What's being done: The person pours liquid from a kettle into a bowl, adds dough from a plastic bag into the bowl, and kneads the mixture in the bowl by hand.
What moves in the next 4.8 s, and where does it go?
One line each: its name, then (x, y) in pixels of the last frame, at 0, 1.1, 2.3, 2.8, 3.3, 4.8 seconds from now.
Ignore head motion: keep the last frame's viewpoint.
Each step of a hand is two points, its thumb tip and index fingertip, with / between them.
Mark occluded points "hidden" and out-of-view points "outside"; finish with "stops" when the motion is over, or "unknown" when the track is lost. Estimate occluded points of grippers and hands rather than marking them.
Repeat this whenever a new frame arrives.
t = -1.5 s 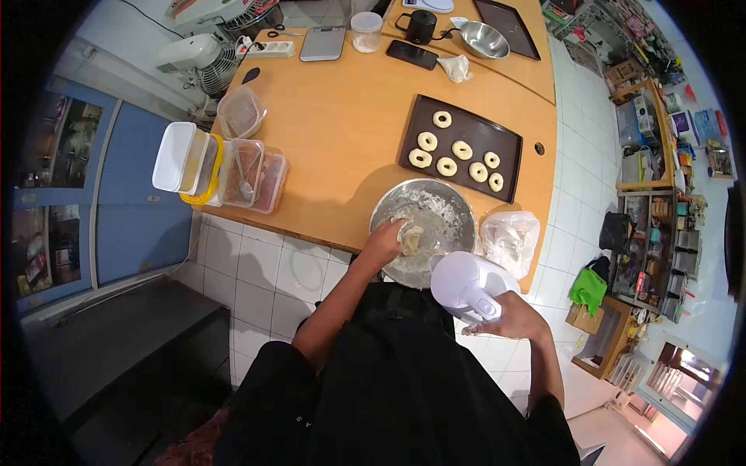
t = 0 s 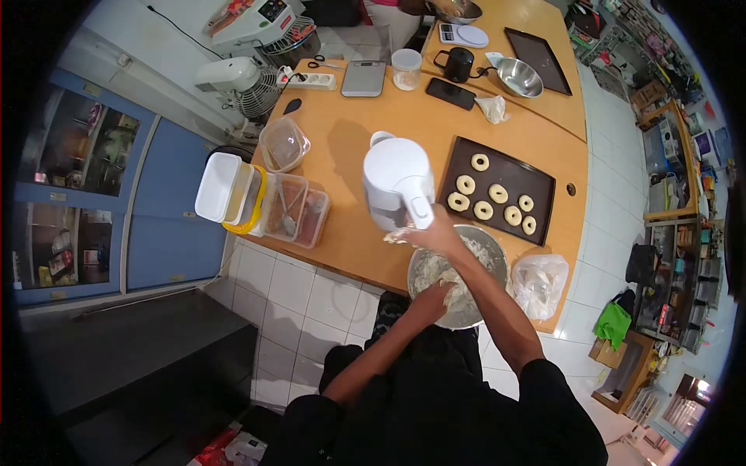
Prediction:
white electric kettle: (399, 183) (380, 186) stops
lump of dough: (452, 291) (445, 293) (459, 276) (460, 283) (459, 274) (467, 262)
left hand: (442, 304)/(453, 285) (433, 296)/(441, 275) (451, 304)/(458, 294) (448, 287)/(462, 277) (450, 271)/(462, 263) (460, 264)/(475, 245)
right hand: (400, 233)/(406, 218) (398, 243)/(399, 216) (493, 301)/(510, 284) stops

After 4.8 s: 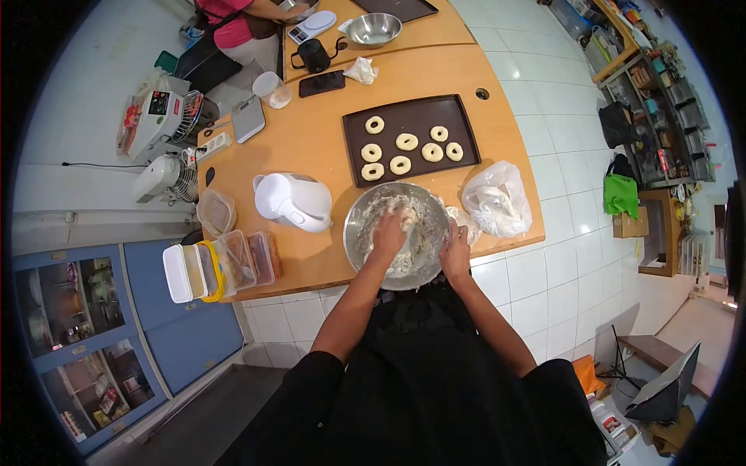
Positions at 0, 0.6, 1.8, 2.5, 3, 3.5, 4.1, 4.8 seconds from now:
small clear plastic bag of flour: (495, 203) (495, 203) (495, 203) (495, 203) (495, 203) (491, 202) (498, 191) (421, 250)
lump of dough: (404, 220) (398, 244) (397, 222) (408, 249) (399, 240) (394, 242) stops
left hand: (400, 227)/(402, 202) (392, 253)/(399, 239) (397, 245)/(404, 228) (403, 250)/(412, 243) (389, 254)/(395, 232) (381, 253)/(379, 230) (385, 254)/(387, 233) (383, 253)/(385, 237)
right hand: (448, 241)/(453, 219) (446, 244)/(454, 222) (446, 241)/(451, 219) (446, 240)/(450, 217) (471, 235)/(480, 220) (510, 209)/(511, 202) (523, 197)/(522, 187) (432, 230)/(425, 224)

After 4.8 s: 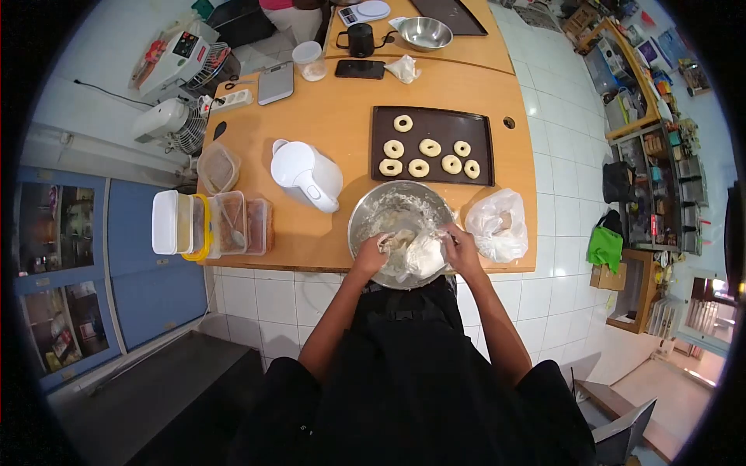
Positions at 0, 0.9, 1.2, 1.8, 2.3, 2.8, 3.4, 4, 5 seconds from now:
small clear plastic bag of flour: (427, 254) (424, 270) (426, 268) (422, 267) (422, 266) (427, 251) (417, 245) (410, 249) (428, 244)
lump of dough: (396, 242) (395, 242) (396, 241) (396, 241) (397, 241) (393, 243) (386, 239) (381, 238) (389, 239)
right hand: (445, 237)/(440, 230) (423, 246)/(418, 250) (427, 245)/(424, 249) (422, 247)/(419, 251) (420, 244)/(419, 250) (426, 229)/(425, 234) (416, 226)/(419, 232) (411, 231)/(416, 237) (424, 224)/(421, 224)

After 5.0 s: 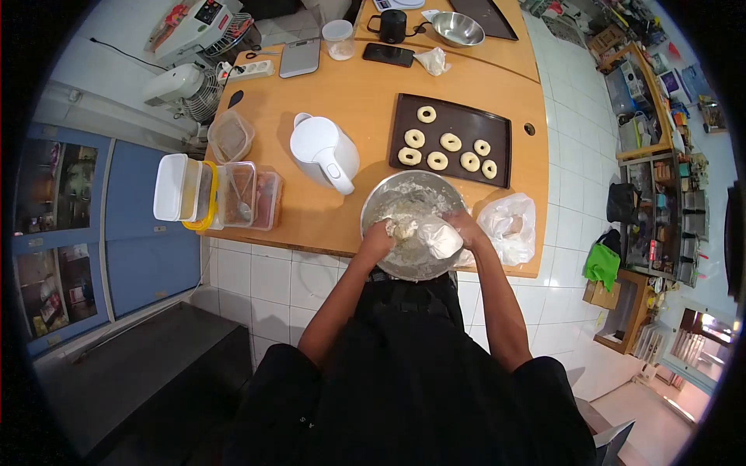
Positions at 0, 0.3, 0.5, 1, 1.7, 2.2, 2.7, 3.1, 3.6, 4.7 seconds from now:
small clear plastic bag of flour: (439, 238) (445, 232) (444, 233) (423, 240) (440, 233) (430, 251) (433, 249) (440, 252) (447, 260) (428, 252)
left hand: (394, 237)/(395, 222) (394, 236)/(395, 221) (394, 237)/(397, 223) (393, 239)/(396, 223) (398, 233)/(398, 222) (421, 242)/(418, 237) (424, 241)/(422, 240) (431, 250)/(430, 245) (436, 258)/(437, 258) (415, 245)/(416, 242)
right hand: (438, 217)/(435, 217) (444, 210)/(438, 217) (439, 215)/(436, 218) (424, 218)/(424, 228) (439, 214)/(434, 216) (437, 221)/(438, 220) (443, 227)/(441, 223) (451, 240)/(450, 229) (454, 242)/(452, 238) (438, 230)/(437, 226)

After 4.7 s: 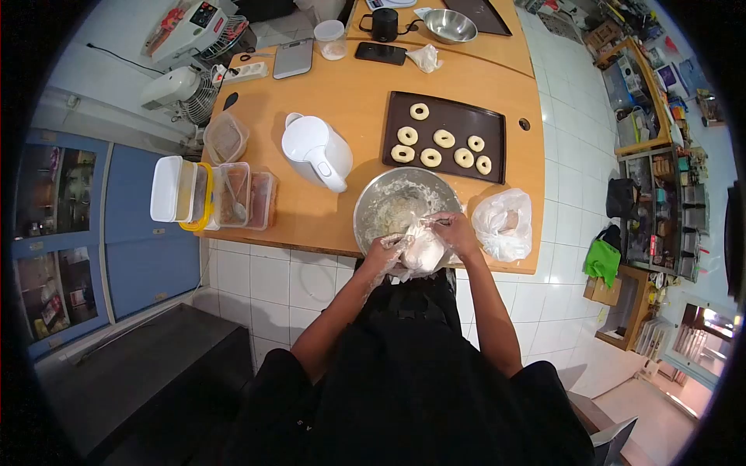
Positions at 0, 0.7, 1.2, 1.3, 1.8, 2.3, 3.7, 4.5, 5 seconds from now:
small clear plastic bag of flour: (421, 248) (433, 233) (525, 219) (523, 218) (505, 226) stops
lump of dough: (397, 218) (402, 224) (404, 227) (404, 227) (407, 226) (415, 228) (415, 217) (416, 225) (407, 241)
left hand: (408, 242)/(410, 239) (413, 239)/(416, 219) (389, 235)/(391, 218) (390, 233)/(390, 216) (393, 231)/(401, 221) (403, 242)/(414, 228) (411, 223)/(422, 215) (413, 229)/(425, 215) (402, 241)/(415, 233)
right hand: (430, 226)/(430, 222) (459, 234)/(457, 226) (535, 235)/(541, 229) (530, 233)/(535, 228) (501, 239)/(515, 232) (505, 246)/(530, 243) (455, 243)/(466, 227) stops

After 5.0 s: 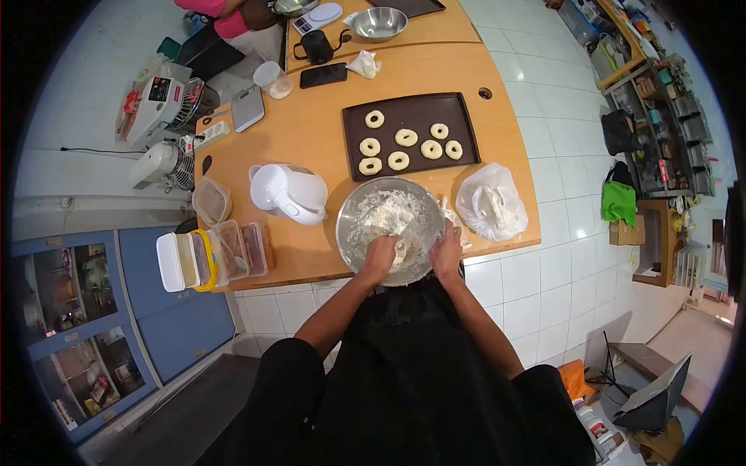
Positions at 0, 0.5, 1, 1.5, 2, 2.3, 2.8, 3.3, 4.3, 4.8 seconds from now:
lump of dough: (396, 249) (397, 253) (398, 260) (394, 224) (396, 252) (389, 249) (400, 257) (388, 252) (385, 256) (386, 228)
left hand: (391, 251)/(401, 239) (399, 249)/(403, 244) (397, 268)/(403, 264) (388, 235)/(394, 225) (387, 251)/(395, 241) (378, 242)/(382, 228) (393, 259)/(403, 251) (381, 259)/(382, 238) (377, 258)/(380, 243) (379, 238)/(384, 227)

